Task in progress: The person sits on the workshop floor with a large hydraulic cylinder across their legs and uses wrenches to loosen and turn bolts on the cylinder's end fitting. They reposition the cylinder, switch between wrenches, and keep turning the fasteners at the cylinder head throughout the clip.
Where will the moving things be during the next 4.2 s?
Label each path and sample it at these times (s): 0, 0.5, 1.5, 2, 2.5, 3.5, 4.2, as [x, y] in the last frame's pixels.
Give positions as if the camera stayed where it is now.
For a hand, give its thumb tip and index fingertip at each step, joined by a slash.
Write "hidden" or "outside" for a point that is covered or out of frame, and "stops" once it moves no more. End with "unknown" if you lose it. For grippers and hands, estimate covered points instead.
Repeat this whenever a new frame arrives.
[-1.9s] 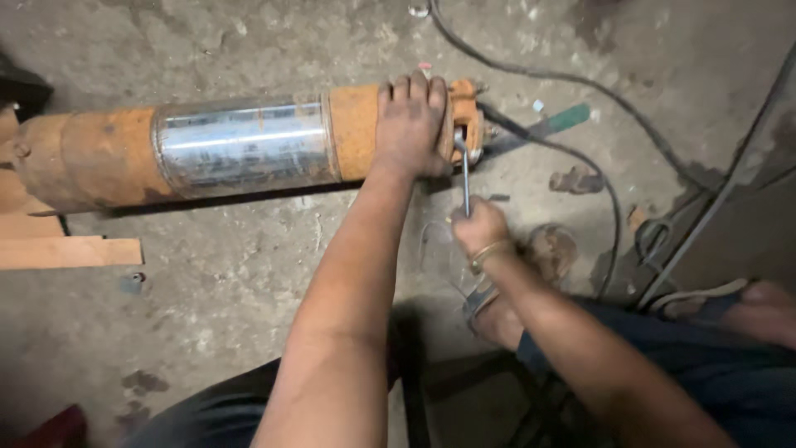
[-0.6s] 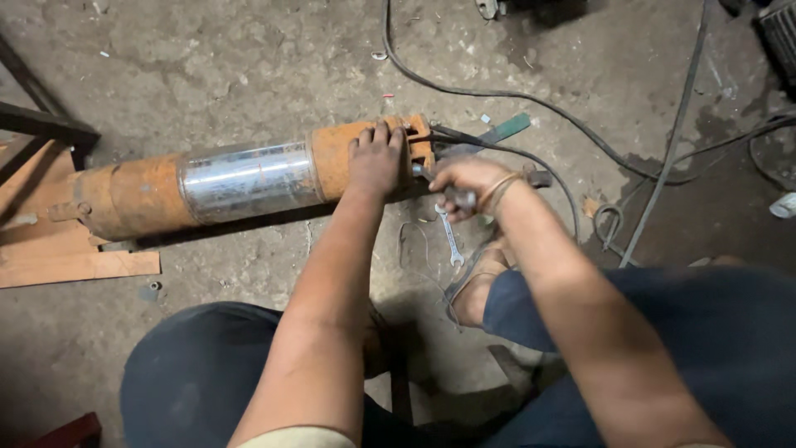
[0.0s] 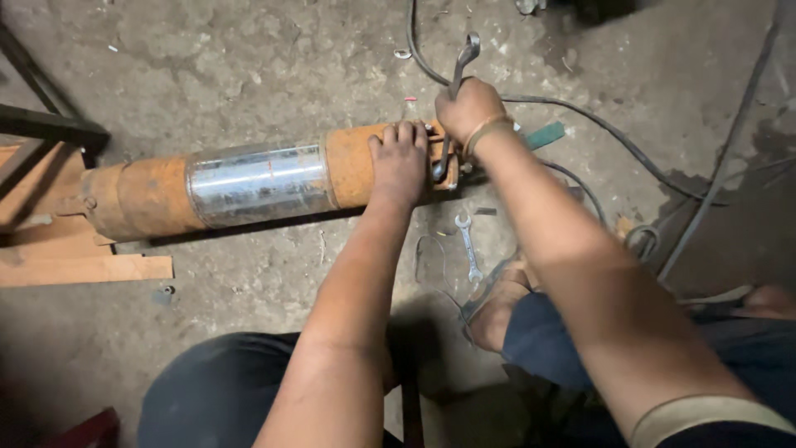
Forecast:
orange and steel cylinder: [264, 183] [263, 185] [256, 173] [255, 161] [257, 162] [252, 143] [252, 143]
long offset ring wrench: [450, 106] [480, 134] [476, 227] [468, 204] [468, 194] [445, 43] [445, 45]
left hand: [419, 155]/[417, 124] [425, 186]/[417, 122] [424, 180]/[414, 110] [428, 168]/[415, 101] [426, 165]/[414, 101] [437, 139]/[410, 95] [447, 99]/[411, 96]
right hand: [440, 96]/[449, 109] [457, 134]/[457, 151] [469, 230]/[467, 214] [458, 211]/[461, 193] [456, 193]/[457, 182] [435, 28]/[442, 50] [555, 206]/[555, 196]

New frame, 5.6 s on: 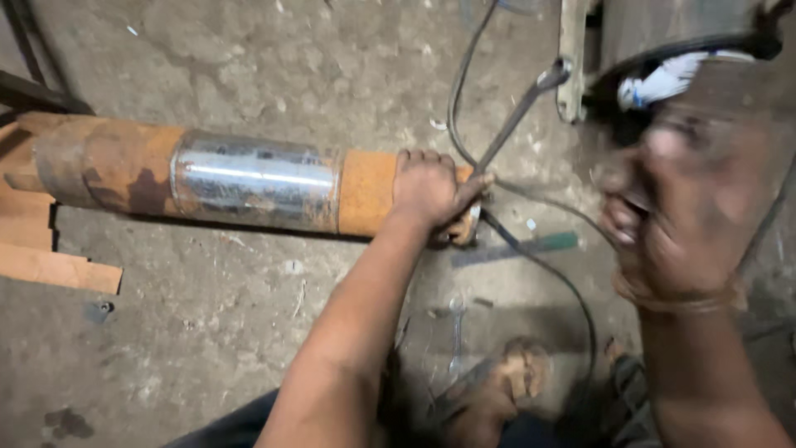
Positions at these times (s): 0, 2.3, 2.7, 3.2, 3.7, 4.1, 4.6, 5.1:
orange and steel cylinder: [259, 182] [253, 178] [252, 187] [254, 213] [253, 192] [257, 143] stops
long offset ring wrench: [512, 122] [494, 100] [485, 126] [483, 245] [486, 318] [471, 275] [466, 234] [465, 245]
rusty hammer head: [659, 156] hidden [565, 255] [565, 275] [564, 294] [563, 309] stops
left hand: [490, 180]/[444, 171] [478, 173]/[442, 165] [477, 195]/[443, 169] [442, 279]/[442, 203] [436, 231]/[444, 162] [437, 189]/[413, 115] [410, 200]/[414, 121] [408, 203]/[415, 122]

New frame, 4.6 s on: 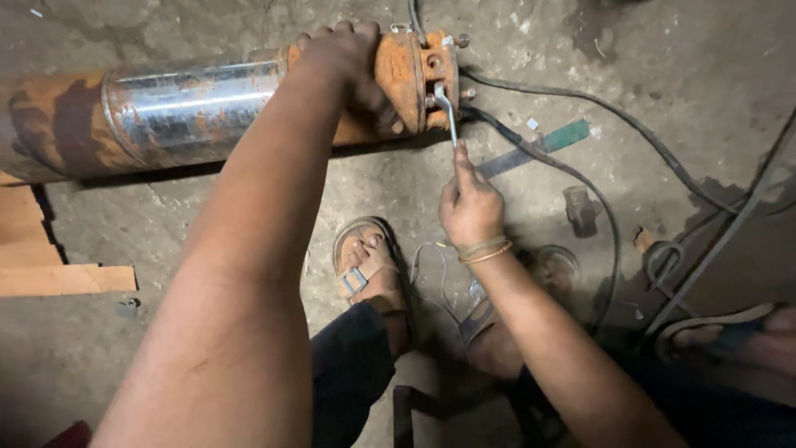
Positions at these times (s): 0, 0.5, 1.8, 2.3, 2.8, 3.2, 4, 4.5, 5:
long offset ring wrench: [458, 156] [456, 169] [449, 164] [452, 157] [450, 153] [452, 158] [474, 185] [468, 181] [471, 167]
left hand: [386, 133]/[371, 39] [385, 138]/[372, 40] [389, 136]/[373, 45] [387, 136]/[372, 59] [379, 138]/[370, 60] [382, 131]/[369, 49] [388, 129]/[371, 43] [391, 133]/[379, 32] [391, 133]/[381, 33]
right hand: [453, 181]/[461, 141] [452, 182]/[457, 143] [444, 197]/[499, 140] [439, 212]/[456, 169] [435, 192]/[461, 152] [441, 175]/[447, 163] [464, 191]/[466, 165] [458, 194]/[463, 152] [469, 187]/[475, 147]

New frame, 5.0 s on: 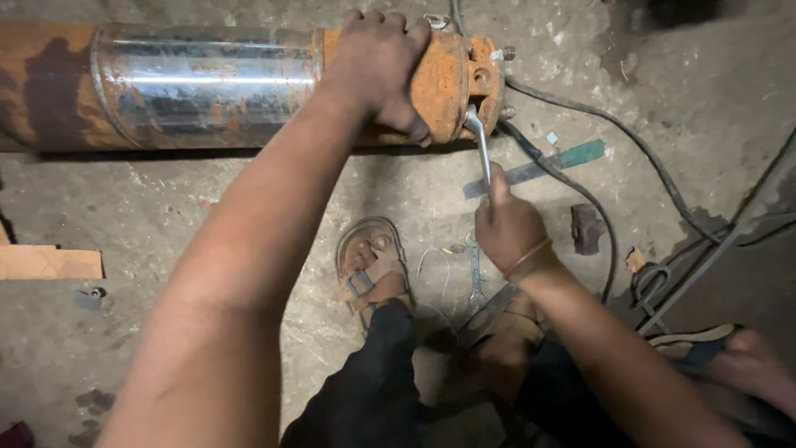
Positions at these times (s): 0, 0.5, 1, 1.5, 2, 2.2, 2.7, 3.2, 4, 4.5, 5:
orange and steel cylinder: [214, 88] [215, 83] [216, 82] [215, 83] [218, 87] [219, 89] [216, 87] [210, 79] [215, 72] [213, 72] [219, 97]
long offset ring wrench: [488, 180] [502, 193] [560, 143] [570, 116] [572, 54] [574, 74] [546, 150] [477, 167] [496, 162] [534, 163] [554, 102]
left hand: [412, 138]/[414, 34] [419, 136]/[418, 34] [419, 134]/[421, 20] [425, 136]/[422, 18] [446, 129]/[465, 24] [442, 135]/[459, 30] [441, 127]/[460, 26] [453, 120]/[455, 30] [443, 124]/[452, 10] [448, 126]/[454, 14] [440, 147]/[458, 52]
right hand: [484, 200]/[493, 161] [494, 206]/[505, 168] [547, 146]/[541, 156] [540, 128]/[541, 137] [534, 90]/[544, 97] [539, 93]/[561, 99] [531, 146]/[540, 139] [457, 196]/[469, 181] [482, 156]/[482, 159] [526, 162]/[513, 138] [511, 120]/[525, 128]

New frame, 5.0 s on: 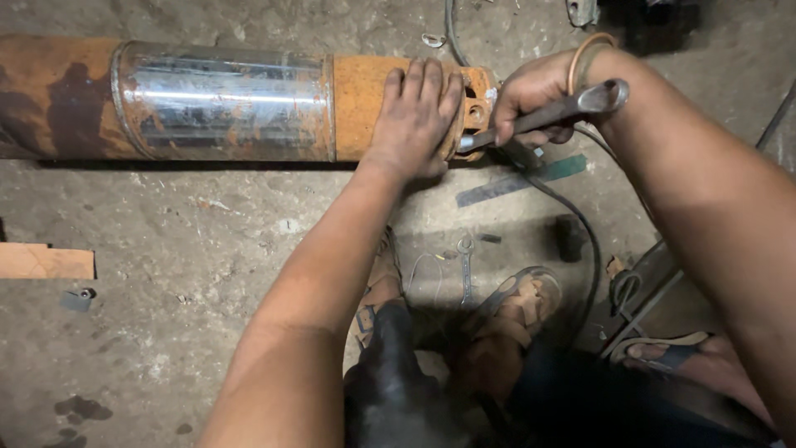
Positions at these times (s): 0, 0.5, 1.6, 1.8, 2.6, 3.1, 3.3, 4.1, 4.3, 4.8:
long offset ring wrench: [541, 118] [463, 181] [493, 195] [510, 194] [529, 165] [459, 181] [462, 184] [524, 59] stops
left hand: [435, 157]/[454, 70] [441, 147]/[450, 53] [436, 152]/[452, 54] [438, 150]/[453, 53] [437, 147]/[453, 51] [437, 147]/[448, 53] stops
right hand: [501, 133]/[514, 141] [451, 198]/[470, 173] [485, 203]/[494, 201] [498, 195]/[514, 203] [491, 149]/[510, 166] [449, 173]/[460, 172] [453, 177]/[465, 176] [561, 71]/[527, 53] [500, 56]/[501, 70] [485, 83]/[481, 106]

